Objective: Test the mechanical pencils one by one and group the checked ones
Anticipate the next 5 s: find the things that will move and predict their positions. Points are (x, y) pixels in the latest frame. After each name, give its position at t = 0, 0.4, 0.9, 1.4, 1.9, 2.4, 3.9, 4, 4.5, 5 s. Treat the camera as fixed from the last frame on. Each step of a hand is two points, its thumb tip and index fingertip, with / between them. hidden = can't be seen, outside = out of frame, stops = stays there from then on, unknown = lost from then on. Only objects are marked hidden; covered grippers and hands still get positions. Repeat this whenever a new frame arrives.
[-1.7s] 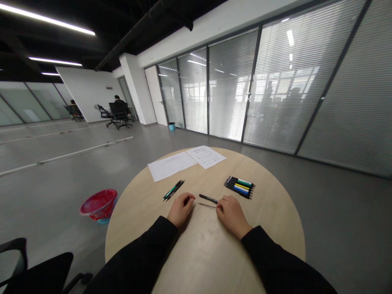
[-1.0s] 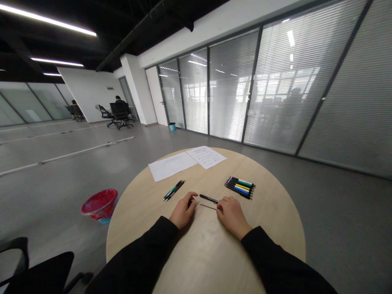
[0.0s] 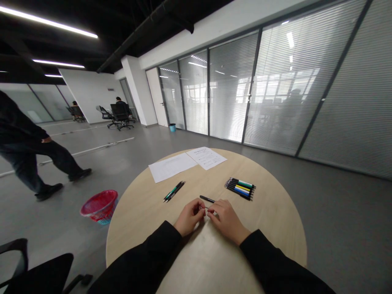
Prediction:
black mechanical pencil barrel: (209, 199) (209, 199) (209, 199) (209, 199) (212, 201) (212, 201) (214, 194) (214, 194) (215, 192) (217, 192)
thin inner lead tube: (210, 209) (209, 209) (208, 208) (208, 208) (209, 208) (209, 208) (210, 208) (209, 209) (197, 193) (193, 190)
left hand: (207, 210)/(204, 210) (205, 209)/(201, 208) (196, 212)/(199, 212) (195, 214)/(199, 212) (190, 208)/(192, 208) (190, 208)/(193, 208) (203, 205)/(203, 208) (203, 205)/(202, 208) (188, 195)/(189, 199) (183, 192)/(185, 194)
right hand: (209, 213)/(209, 216) (212, 211)/(211, 214) (211, 213)/(211, 216) (214, 209)/(213, 214) (226, 201)/(223, 202) (223, 205)/(221, 206) (226, 201)/(224, 202) (225, 201)/(224, 202) (227, 199)/(225, 200) (229, 198)/(227, 198)

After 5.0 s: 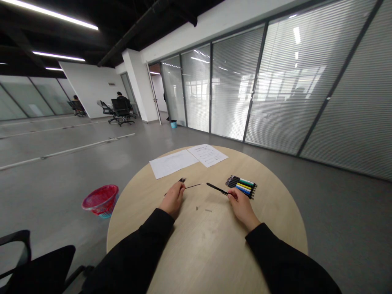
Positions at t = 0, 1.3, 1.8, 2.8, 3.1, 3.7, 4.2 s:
black mechanical pencil barrel: (217, 189) (211, 196) (209, 197) stops
left hand: (184, 188)/(185, 191) (191, 192)/(192, 192) (195, 194)/(194, 193) (195, 189)/(193, 190) stops
right hand: (229, 195)/(227, 195) (225, 199)/(221, 199) (223, 202)/(219, 200) (220, 204)/(215, 204) stops

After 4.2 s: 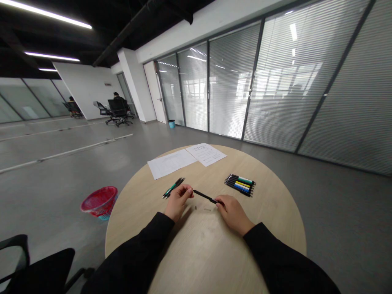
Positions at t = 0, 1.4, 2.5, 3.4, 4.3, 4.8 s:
black mechanical pencil barrel: (205, 197) (204, 197) (204, 197) (204, 197) (206, 195) (212, 189)
left hand: (193, 189)/(191, 192) (192, 188)/(190, 192) (193, 189)/(191, 193) (192, 188)/(190, 192) (194, 191)/(195, 187) (206, 209)/(207, 210)

